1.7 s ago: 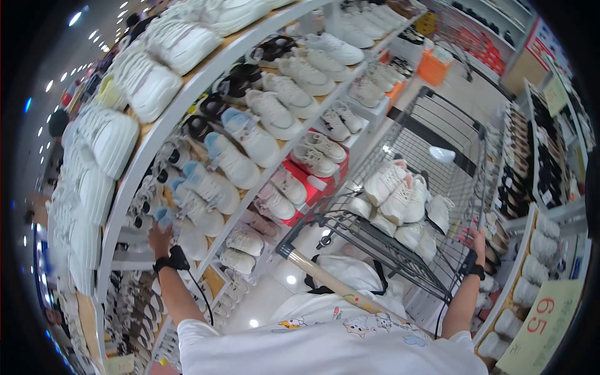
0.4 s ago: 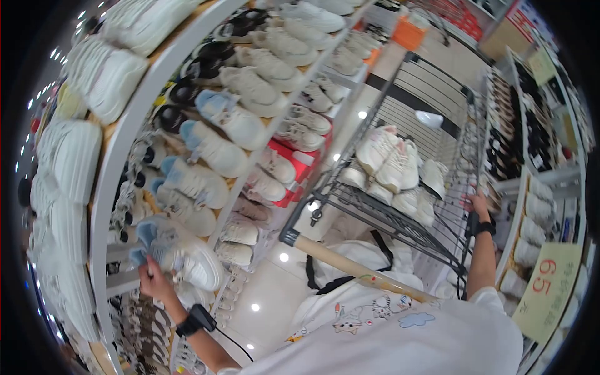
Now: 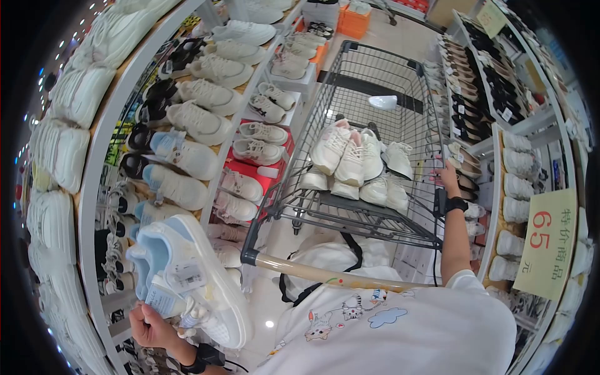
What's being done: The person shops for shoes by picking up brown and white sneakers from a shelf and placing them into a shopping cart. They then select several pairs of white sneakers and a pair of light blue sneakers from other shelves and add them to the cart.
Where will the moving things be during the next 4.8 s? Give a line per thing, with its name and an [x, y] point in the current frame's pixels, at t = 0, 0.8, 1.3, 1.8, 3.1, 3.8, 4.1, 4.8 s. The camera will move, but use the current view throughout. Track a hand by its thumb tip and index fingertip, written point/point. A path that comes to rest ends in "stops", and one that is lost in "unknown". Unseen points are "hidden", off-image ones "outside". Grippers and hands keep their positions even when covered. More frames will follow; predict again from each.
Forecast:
wire shopping cart: [366, 159] [381, 141] [385, 134] [377, 139] [366, 149] [357, 157] [351, 156] [358, 150]
pair of white and light blue sneakers with charms: [187, 279] [372, 143] [384, 149] [379, 145] stops
pair of white and light blue sneakers: [161, 217] [161, 217] [161, 217] [161, 217] [161, 217] [161, 217] [164, 230] [167, 231]
left hand: [139, 301]/[149, 314] [420, 112]/[407, 112] [411, 118]/[402, 119] [398, 130]/[394, 115] [342, 130]/[344, 115] [146, 228]/[139, 231] [139, 222]/[139, 228] [130, 239]/[138, 252]
right hand: [438, 171]/[437, 158] [434, 174]/[435, 161] [433, 173]/[434, 162] [429, 177]/[431, 166] stops

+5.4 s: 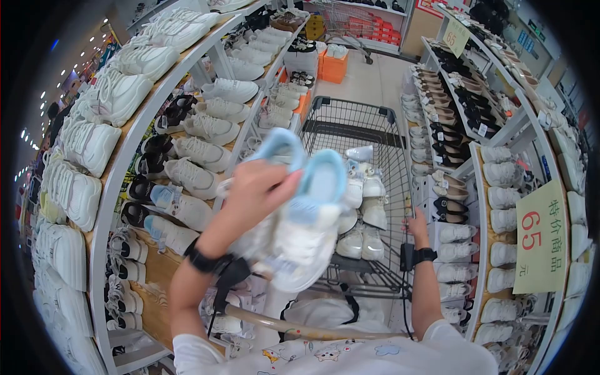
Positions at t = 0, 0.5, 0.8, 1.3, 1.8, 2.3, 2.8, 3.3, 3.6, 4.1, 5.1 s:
wire shopping cart: [354, 192] [349, 202] [350, 200] [343, 207] [333, 232] [327, 237] [313, 305] [305, 350] [308, 368] outside outside
pair of white and light blue sneakers: [289, 214] [332, 183] [301, 306] stops
left hand: [294, 176]/[277, 188] [347, 151]/[339, 155] [327, 162]/[322, 153] [282, 190]/[269, 182] [276, 220]/[271, 219] [272, 246]/[271, 245] [259, 308]/[257, 303] [254, 359]/[250, 353] outside outside outside
right hand: [409, 220]/[408, 206] [410, 233]/[408, 220] [411, 234]/[410, 221] [409, 235]/[409, 222] [410, 216]/[412, 219] [421, 218]/[422, 217] [398, 268]/[398, 268] [393, 311]/[394, 309] [394, 329]/[397, 326] [390, 368]/[390, 364] outside

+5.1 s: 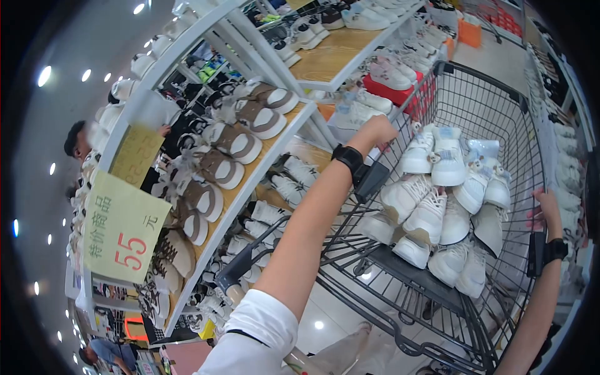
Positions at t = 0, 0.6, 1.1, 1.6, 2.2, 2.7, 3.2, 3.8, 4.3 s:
wire shopping cart: [445, 202] [467, 184] [474, 169] [471, 154] [466, 138] [469, 114] [477, 108] [487, 100] [488, 98]
pair of white and light blue sneakers: [434, 154] [434, 154] [434, 154] [434, 154] [434, 154] [434, 154] [455, 136] [467, 105] [458, 36]
left hand: [391, 135]/[387, 142] [414, 111]/[405, 119] [416, 97]/[406, 102] [414, 83]/[404, 87] [410, 68]/[404, 72] [410, 68]/[408, 64] [424, 64]/[420, 62] [436, 60]/[432, 58] [420, 26]/[422, 33]
right hand: [537, 193]/[538, 194] [549, 170]/[545, 177] [547, 159]/[547, 169] [542, 136]/[548, 146] [536, 123]/[541, 134] [474, 76]/[476, 68] [450, 81]/[456, 80] [465, 63]/[471, 63] outside

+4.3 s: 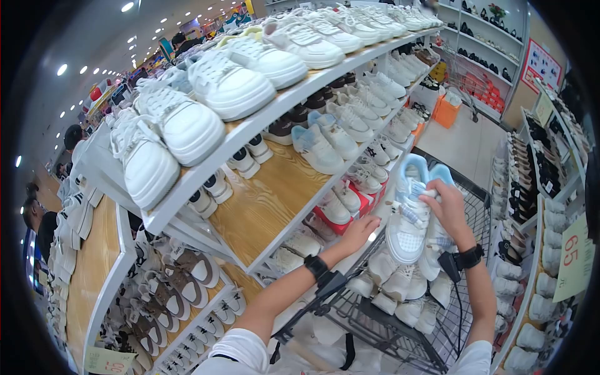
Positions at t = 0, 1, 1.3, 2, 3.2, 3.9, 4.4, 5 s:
wire shopping cart: [422, 258] [422, 258] [422, 258] [422, 258] [430, 252] [415, 286] [161, 342] [161, 342]
pair of white and light blue sneakers with charms: [416, 281] [416, 281] [416, 281] [416, 281] [433, 252] [432, 240] [254, 258] [241, 209]
pair of white and light blue sneakers: [419, 214] [296, 190] [292, 186] stops
left hand: [376, 223]/[375, 220] [300, 209]/[272, 201] [302, 204]/[274, 196] [316, 241]/[314, 223] [346, 308]/[347, 295] [337, 322]/[335, 311] [265, 299]/[238, 277] [267, 272]/[244, 260]
right hand: [422, 198]/[431, 190] [307, 197]/[300, 175] [306, 186]/[299, 167] [439, 247]/[443, 237] [444, 235]/[447, 238] [442, 228]/[452, 234] [228, 259]/[240, 249] [224, 231]/[224, 222]

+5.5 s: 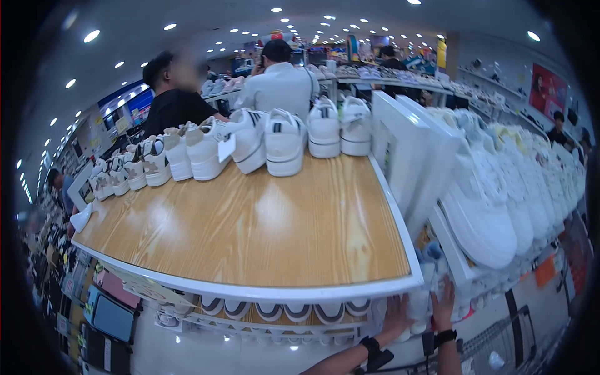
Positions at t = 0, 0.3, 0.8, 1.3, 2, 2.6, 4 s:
wire shopping cart: [487, 352] [487, 352] outside outside hidden hidden outside
left hand: [414, 318]/[404, 294] [432, 322]/[428, 299] outside/[473, 367] outside/[453, 371] outside stops
right hand: [435, 298]/[448, 281] [487, 330]/[500, 313] unknown

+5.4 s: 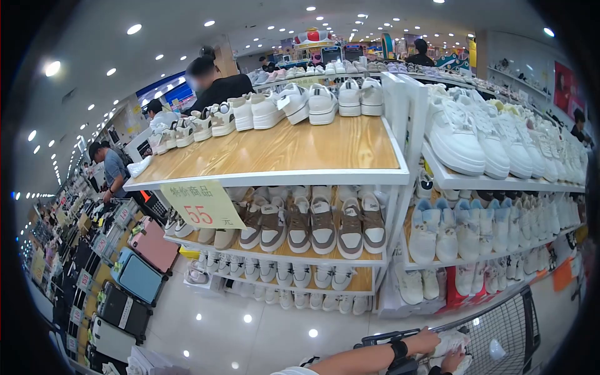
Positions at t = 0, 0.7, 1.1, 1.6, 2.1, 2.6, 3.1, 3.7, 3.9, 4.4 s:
wire shopping cart: [483, 342] [426, 359] [391, 371] [316, 365] [267, 359] [246, 360] [254, 369] [265, 372] [279, 374] outside
left hand: [428, 348]/[430, 346] [378, 342]/[383, 341] [336, 333]/[346, 329] [273, 323]/[282, 321] [231, 313]/[240, 311] [221, 309]/[228, 304] [253, 322]/[259, 315] [267, 325]/[272, 326] [275, 327]/[279, 327] [294, 329]/[298, 330]
right hand: [450, 352]/[459, 346] outside outside outside outside outside outside outside outside outside

